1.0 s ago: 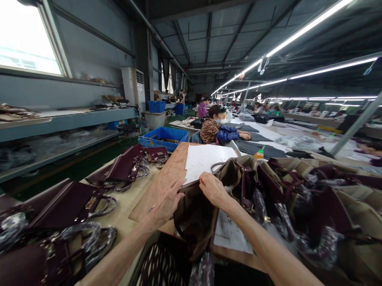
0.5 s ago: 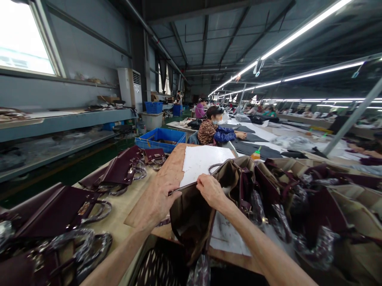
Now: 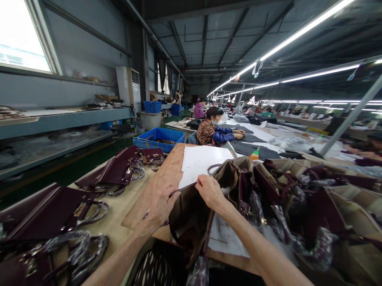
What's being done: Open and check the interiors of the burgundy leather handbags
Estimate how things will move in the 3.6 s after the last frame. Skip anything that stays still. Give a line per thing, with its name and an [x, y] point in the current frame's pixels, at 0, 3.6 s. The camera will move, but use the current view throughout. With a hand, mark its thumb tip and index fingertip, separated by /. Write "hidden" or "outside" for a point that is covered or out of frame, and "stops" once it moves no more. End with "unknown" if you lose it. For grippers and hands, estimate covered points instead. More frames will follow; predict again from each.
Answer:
right hand: [199, 184]/[199, 187] [189, 182]/[191, 184]

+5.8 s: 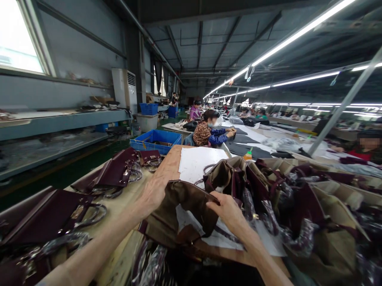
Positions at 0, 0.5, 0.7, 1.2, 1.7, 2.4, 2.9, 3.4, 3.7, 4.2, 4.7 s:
right hand: [210, 204]/[210, 207] [209, 205]/[207, 207] [210, 204]/[208, 205] [210, 199]/[208, 201] [209, 199]/[206, 200] [209, 196]/[208, 200] [207, 197]/[206, 201] [207, 199]/[207, 203] [206, 197]/[207, 202] [206, 198]/[203, 199] [206, 198]/[204, 200]

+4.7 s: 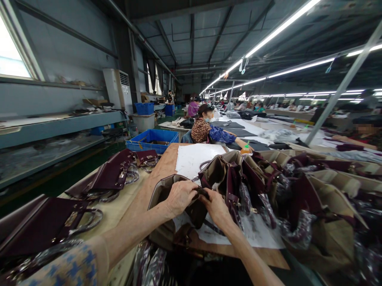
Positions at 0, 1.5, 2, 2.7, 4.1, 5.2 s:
left hand: [194, 192]/[198, 193] [196, 196]/[196, 201] [191, 195]/[194, 196] [188, 196]/[188, 200] [179, 191]/[180, 196] [188, 193]/[191, 194]

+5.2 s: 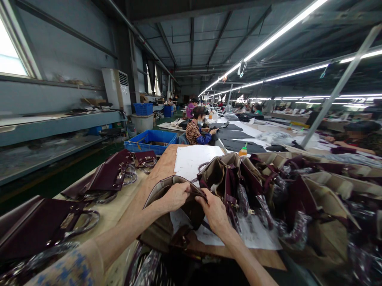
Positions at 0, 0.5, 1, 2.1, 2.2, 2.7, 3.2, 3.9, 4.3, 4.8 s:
left hand: [188, 194]/[190, 196] [186, 186]/[185, 188] [184, 185]/[187, 177] [186, 185]/[187, 188] [185, 185]/[186, 188] [185, 186]/[186, 188] [186, 186]/[187, 188] [187, 183]/[189, 185] [186, 184]/[186, 188] [184, 183]/[184, 188]
right hand: [200, 197]/[199, 194] [199, 189]/[200, 191] [205, 190]/[206, 195] [208, 193]/[209, 198] [208, 193]/[210, 199] [202, 190]/[200, 192] [202, 190]/[204, 193] [192, 183]/[192, 187] [197, 190]/[199, 195] [208, 199]/[211, 208]

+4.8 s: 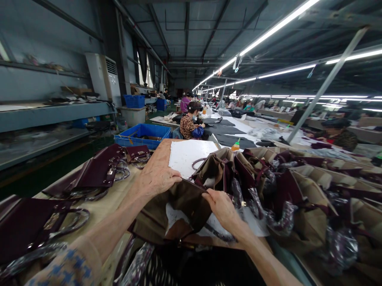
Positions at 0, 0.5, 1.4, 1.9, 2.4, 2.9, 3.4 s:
burgundy leather handbag with tan lining: [172, 214] [172, 215] [175, 219] [171, 222] [171, 226] [171, 218] [169, 217]
left hand: [180, 179]/[180, 184] [167, 190]/[170, 171] unknown
right hand: [205, 194]/[207, 202] [204, 199]/[206, 208] [192, 185]/[189, 182] [186, 190]/[183, 192] [178, 186]/[177, 188] [181, 188]/[183, 189] [175, 185]/[180, 189]

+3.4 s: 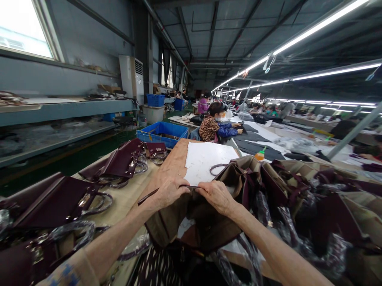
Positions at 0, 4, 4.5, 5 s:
burgundy leather handbag with tan lining: [190, 221] [184, 222] [180, 221] [177, 219]
right hand: [197, 189]/[202, 193] [203, 218]/[198, 223] [197, 253]/[190, 244] [201, 212]/[195, 205]

